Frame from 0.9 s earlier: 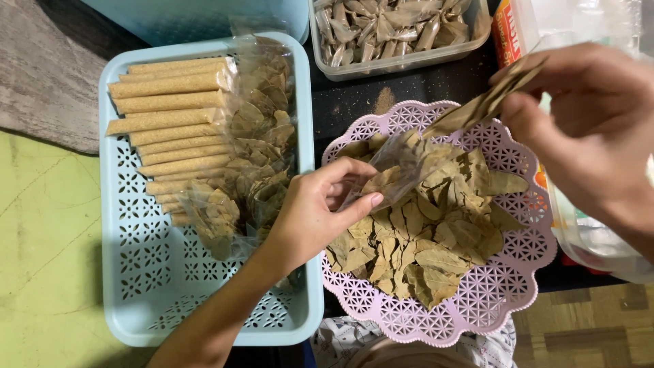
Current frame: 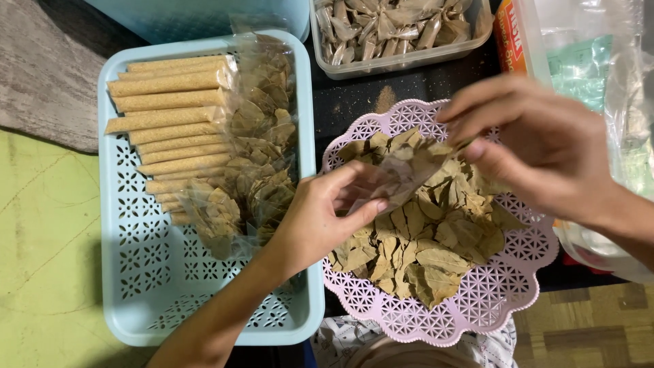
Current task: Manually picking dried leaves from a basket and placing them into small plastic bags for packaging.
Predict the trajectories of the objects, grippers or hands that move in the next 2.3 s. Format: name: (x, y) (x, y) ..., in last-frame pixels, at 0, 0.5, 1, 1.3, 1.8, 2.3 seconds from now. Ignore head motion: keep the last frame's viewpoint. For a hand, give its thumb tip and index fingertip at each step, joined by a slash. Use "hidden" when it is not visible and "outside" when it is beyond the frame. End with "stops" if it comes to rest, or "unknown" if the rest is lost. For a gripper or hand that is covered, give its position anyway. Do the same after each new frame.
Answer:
bunch of dried bay leaves: (437, 155) (470, 125) (410, 169) (408, 168) (415, 170) (409, 170)
right hand: (466, 146)/(455, 140) (484, 123)/(528, 74) (437, 170)/(431, 156) (435, 172)/(416, 139) (467, 147)/(440, 138) (435, 174)/(428, 130)

